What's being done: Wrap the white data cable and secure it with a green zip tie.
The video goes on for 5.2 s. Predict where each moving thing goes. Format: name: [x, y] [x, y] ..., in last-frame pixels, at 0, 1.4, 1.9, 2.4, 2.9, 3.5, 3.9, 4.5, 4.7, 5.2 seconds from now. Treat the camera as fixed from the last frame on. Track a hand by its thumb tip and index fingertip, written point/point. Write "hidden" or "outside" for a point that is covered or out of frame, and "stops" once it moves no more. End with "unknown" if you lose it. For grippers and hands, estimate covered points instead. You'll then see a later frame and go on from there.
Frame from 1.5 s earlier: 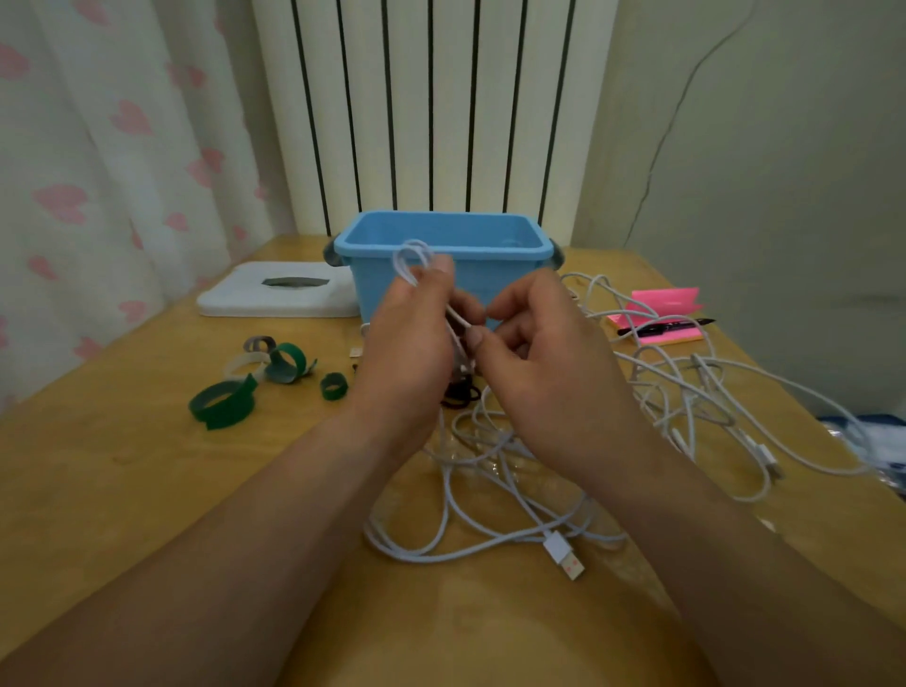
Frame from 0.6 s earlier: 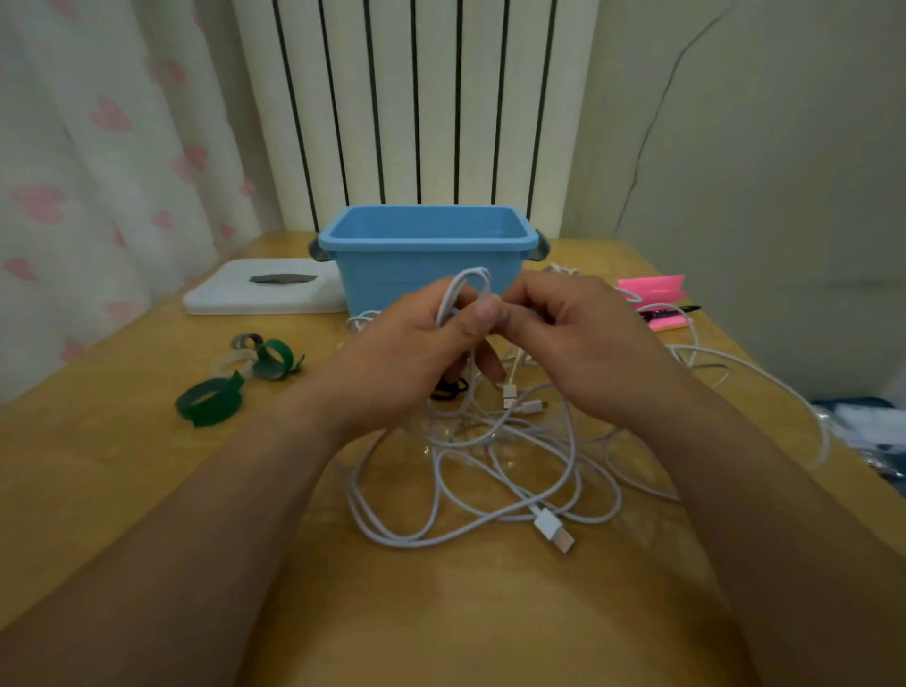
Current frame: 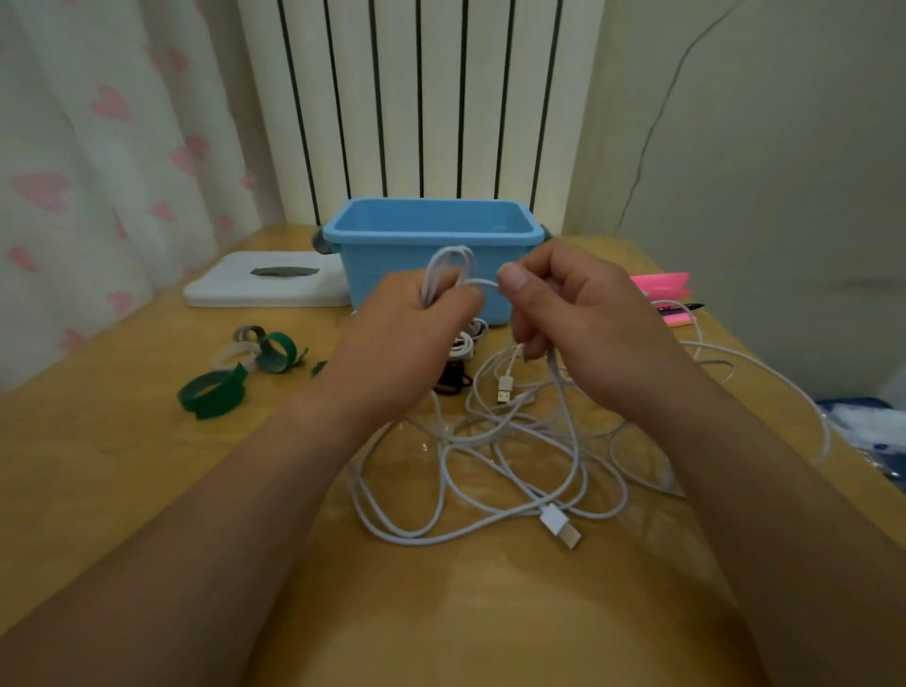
white data cable: [446, 280] [456, 150] [354, 107] outside [248, 31] [458, 213] [324, 105] outside [384, 147] [544, 316]
tangled white cables: [701, 361] [717, 388] [685, 398] [688, 478] [731, 392] [734, 448] [660, 416] [648, 441] [684, 471] [731, 483]
left hand: [479, 293]/[451, 332] [501, 113]/[531, 173] [395, 42]/[445, 120] outside [291, 8]/[353, 57] [500, 214]/[526, 249] [370, 81]/[400, 129] outside [426, 109]/[451, 211] [607, 316]/[596, 383]
right hand: [505, 275]/[513, 302] [624, 264]/[601, 251] [709, 295]/[690, 277] [588, 351]/[548, 254] [704, 254]/[716, 252] [688, 216]/[670, 266] [797, 253]/[765, 278] [610, 339]/[597, 392] [630, 296]/[587, 331] [675, 282]/[636, 307]

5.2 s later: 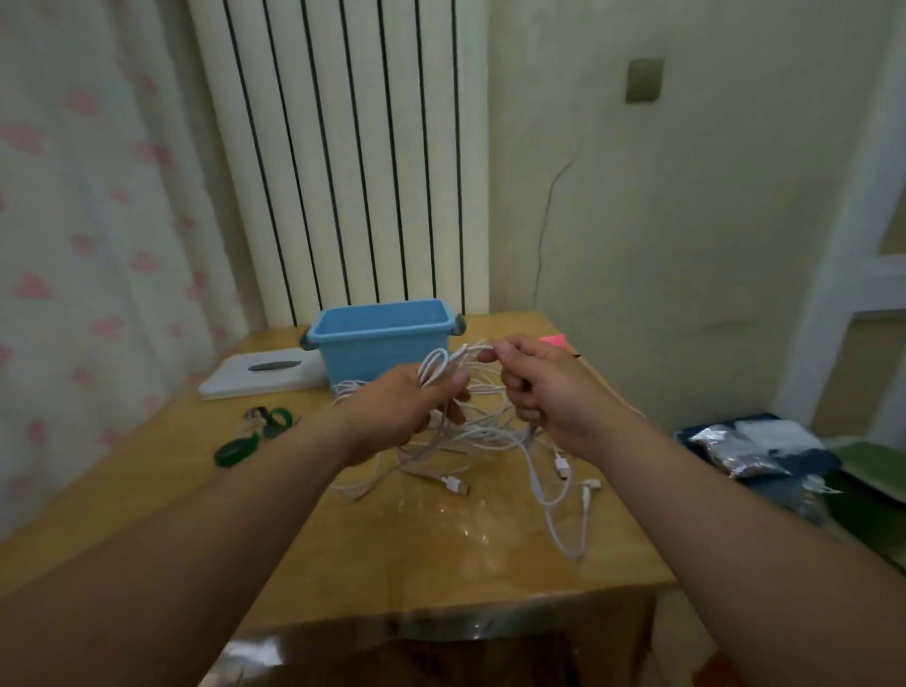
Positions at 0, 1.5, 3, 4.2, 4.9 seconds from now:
white data cable: [436, 371] [429, 333] [419, 343] [430, 353] [330, 286]
tangled white cables: [510, 432] [464, 423] [571, 392] [571, 392] [572, 427]
left hand: [463, 367]/[470, 403] [454, 332]/[442, 367] [466, 329]/[464, 345] [456, 360]/[450, 380] [373, 278]/[366, 307]
right hand: [497, 347]/[481, 361] [485, 375]/[478, 387] [433, 386]/[435, 411] [485, 404]/[491, 415] [525, 384]/[534, 395]

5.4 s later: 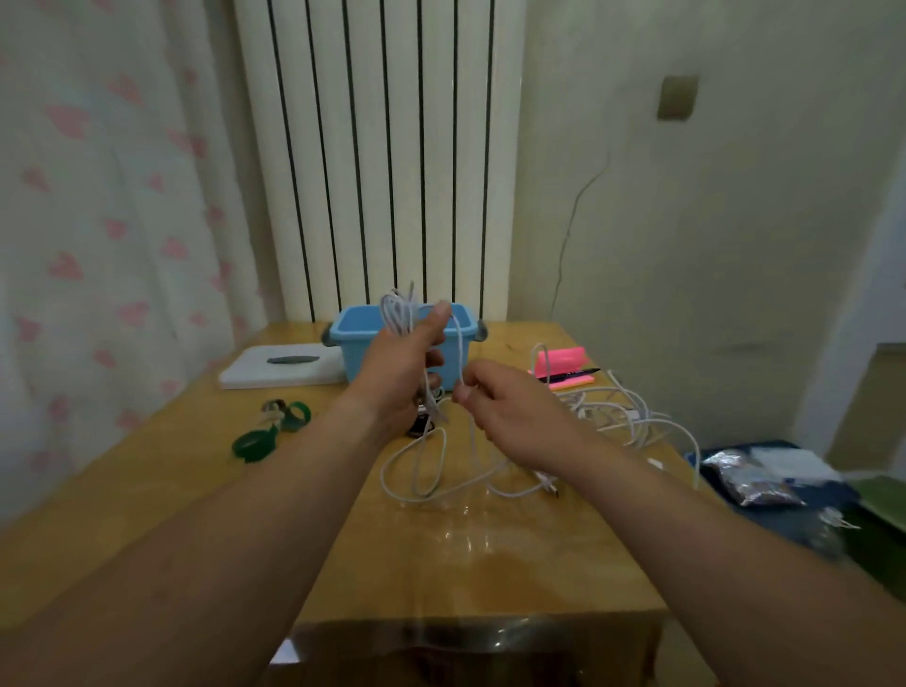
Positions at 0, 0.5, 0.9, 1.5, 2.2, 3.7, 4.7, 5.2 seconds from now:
white data cable: [403, 323] [409, 368] [455, 371] [461, 388] [385, 354] [225, 362] [174, 378] [335, 342]
green hook-and-loop tie: [294, 416] [294, 416] [294, 416] [294, 416] [294, 416] [294, 416] [287, 388] [380, 332]
left hand: [448, 307]/[445, 329] [395, 314]/[423, 342] [489, 377]/[472, 393] [484, 418]/[480, 424] [399, 410]/[409, 405] [247, 338]/[262, 364] [207, 355]/[208, 375] [366, 334]/[375, 353]
right hand: [458, 388]/[467, 405] [476, 405]/[487, 426] [487, 409]/[513, 414] [487, 403]/[486, 385] [370, 327]/[362, 339] [258, 351]/[262, 365] [277, 382]/[290, 388] [387, 346]/[373, 353]

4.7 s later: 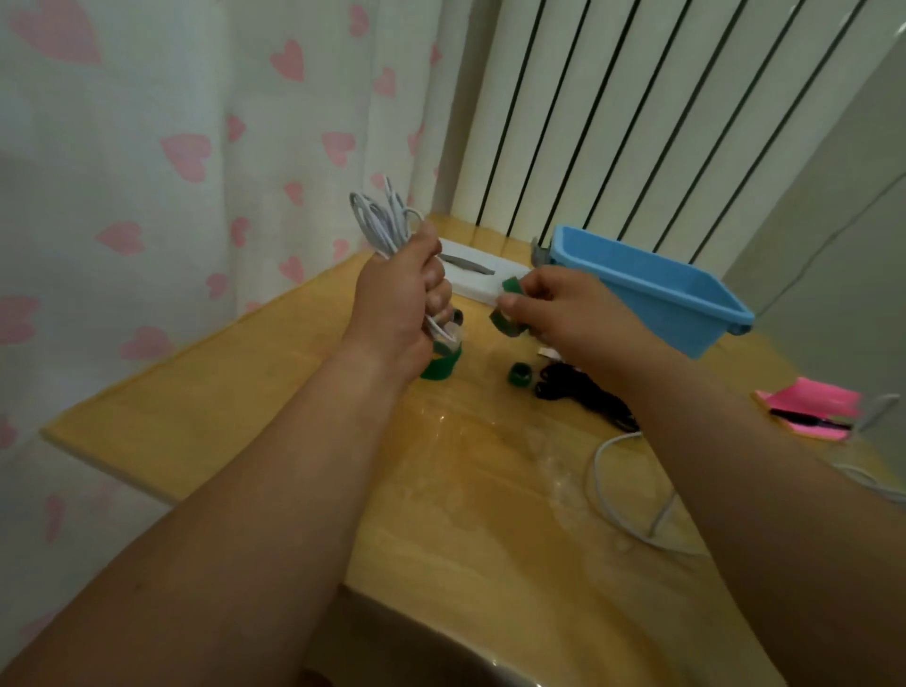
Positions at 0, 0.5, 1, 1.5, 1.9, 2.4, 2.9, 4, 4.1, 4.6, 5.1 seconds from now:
white data cable: [394, 244] [651, 284] [683, 309] [744, 329] [730, 323] [717, 316] [748, 322] [749, 338] [750, 343] [736, 329] [772, 329]
green hook-and-loop tie: [508, 307] [696, 285] [808, 297] [692, 323] [689, 305] [691, 321] [719, 328] [741, 329] [743, 335] [736, 322] [758, 323]
left hand: [435, 229]/[435, 256] [677, 280]/[660, 308] [681, 317]/[670, 340] [696, 392]/[675, 393] [679, 306]/[690, 334] [656, 294]/[689, 300] [697, 281]/[688, 320] [701, 290]/[690, 371] [706, 296]/[698, 379] [684, 304]/[682, 341] [712, 310]/[699, 357]
right hand: [502, 295]/[509, 307] [684, 306]/[660, 308] [782, 312]/[766, 318] [688, 340]/[685, 371] [703, 331]/[684, 336] [689, 333]/[687, 312] [711, 336]/[693, 322] [720, 340]/[700, 349] [715, 340]/[697, 344] [709, 334]/[700, 332] [726, 325]/[710, 340]

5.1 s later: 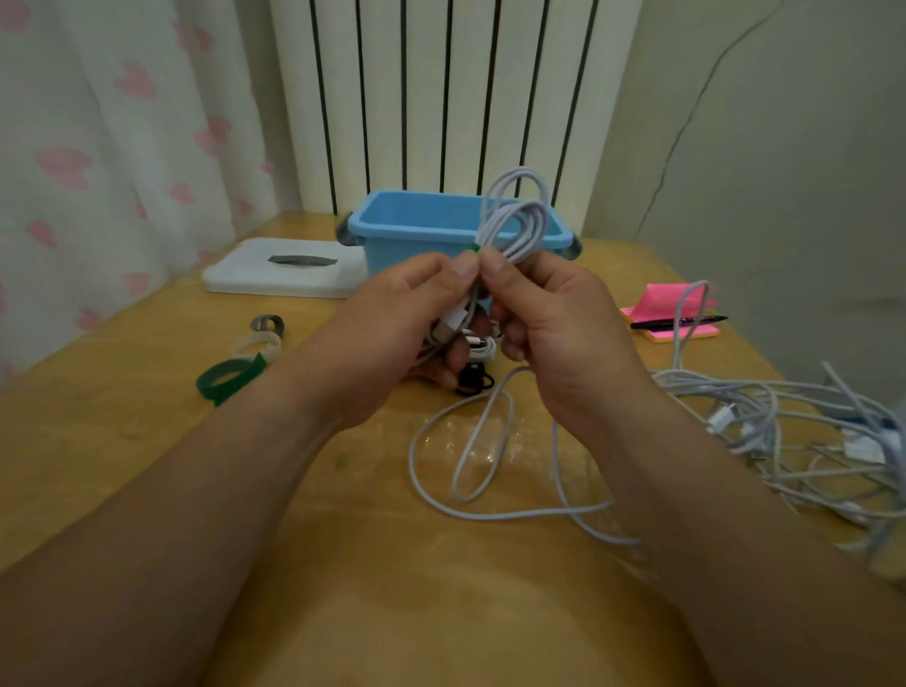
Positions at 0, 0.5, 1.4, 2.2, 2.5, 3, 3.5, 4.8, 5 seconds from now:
white data cable: [486, 255] [471, 257] [386, 280] [442, 311] stops
green hook-and-loop tie: [474, 252] [478, 238] [435, 281] [439, 291] stops
white data cable: [478, 489] [478, 489] [478, 489] [478, 489] [478, 489] [784, 548] [854, 591] [636, 297] [566, 215]
left hand: [462, 249]/[481, 302] [445, 229]/[480, 311] [313, 215]/[345, 247] [503, 290]/[496, 329] [644, 496]/[621, 479] [694, 542]/[673, 530] outside [657, 318]/[587, 385] [668, 242]/[641, 336]
right hand: [490, 261]/[480, 281] [496, 250]/[466, 259] [447, 292]/[452, 275] [688, 282]/[672, 293] [835, 316]/[823, 361] outside outside [739, 382]/[739, 447] [619, 272]/[617, 327]

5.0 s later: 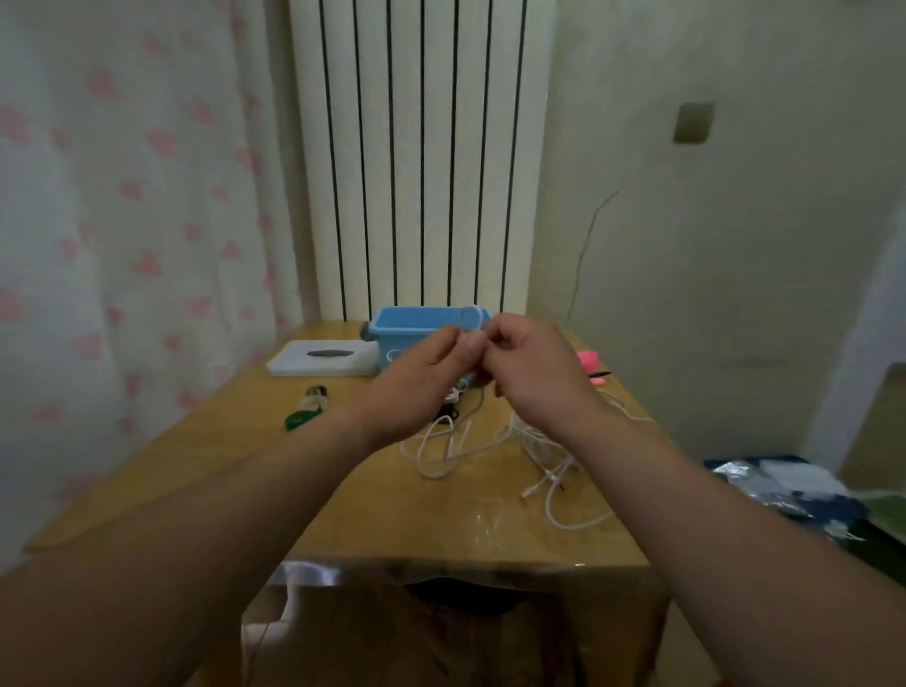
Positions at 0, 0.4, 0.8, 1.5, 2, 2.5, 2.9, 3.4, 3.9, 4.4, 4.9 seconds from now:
white data cable: [471, 323] [398, 313] [366, 261] [425, 385] [417, 403] [354, 340] [417, 428] [394, 421] [309, 342] [413, 418] [412, 410]
left hand: [476, 333]/[485, 361] [396, 305]/[414, 346] [365, 249]/[374, 292] [425, 386]/[419, 414] [430, 355]/[454, 373] [360, 311]/[368, 349] [443, 448]/[412, 471] [413, 371]/[435, 397] [325, 342]/[322, 347] [422, 397]/[429, 425] [425, 401]/[416, 439]
right hand: [474, 342]/[472, 356] [436, 392]/[424, 366] [477, 358]/[475, 368] [490, 344]/[493, 365] [417, 417]/[410, 415] [440, 440]/[460, 449] [433, 392]/[449, 400] [404, 404]/[409, 424] [424, 466]/[456, 482] [433, 408]/[437, 429] [437, 409]/[444, 428]

